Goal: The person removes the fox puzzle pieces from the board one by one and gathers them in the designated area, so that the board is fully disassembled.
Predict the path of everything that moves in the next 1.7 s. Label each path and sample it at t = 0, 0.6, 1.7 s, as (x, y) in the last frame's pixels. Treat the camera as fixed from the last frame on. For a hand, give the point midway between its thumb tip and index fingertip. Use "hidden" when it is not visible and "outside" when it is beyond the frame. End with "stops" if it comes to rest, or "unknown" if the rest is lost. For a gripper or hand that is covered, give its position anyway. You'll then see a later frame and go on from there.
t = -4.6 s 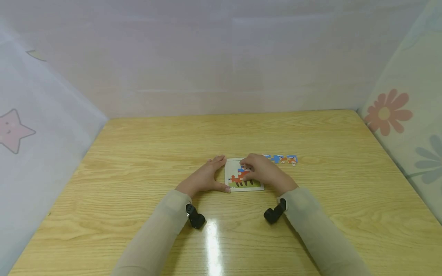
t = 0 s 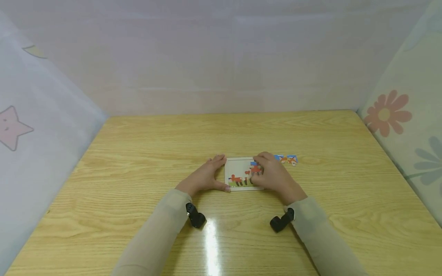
orange and blue fox back puzzle piece: (255, 168) (270, 168) (281, 171)
right hand: (249, 166) (264, 165) (276, 169)

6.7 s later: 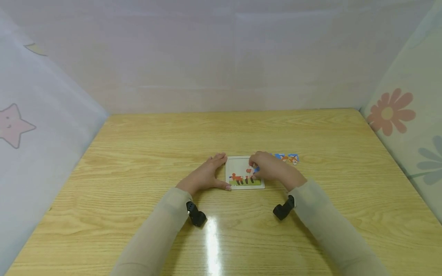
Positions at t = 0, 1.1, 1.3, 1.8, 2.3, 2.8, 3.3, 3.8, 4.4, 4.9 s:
fox chest and blue sky puzzle piece: (253, 170) (259, 172) (262, 173) (272, 172) (281, 170) (291, 170) (296, 170) (296, 170) (296, 171) hidden
right hand: (245, 173) (252, 173) (254, 173) (263, 173) (272, 170) (283, 169) (288, 170) (288, 171) (288, 171) (280, 162)

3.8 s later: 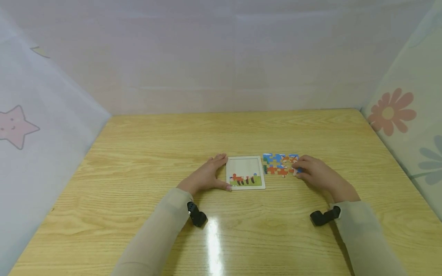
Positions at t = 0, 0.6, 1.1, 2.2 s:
right hand: (289, 172) (288, 172) (280, 162) (236, 175)

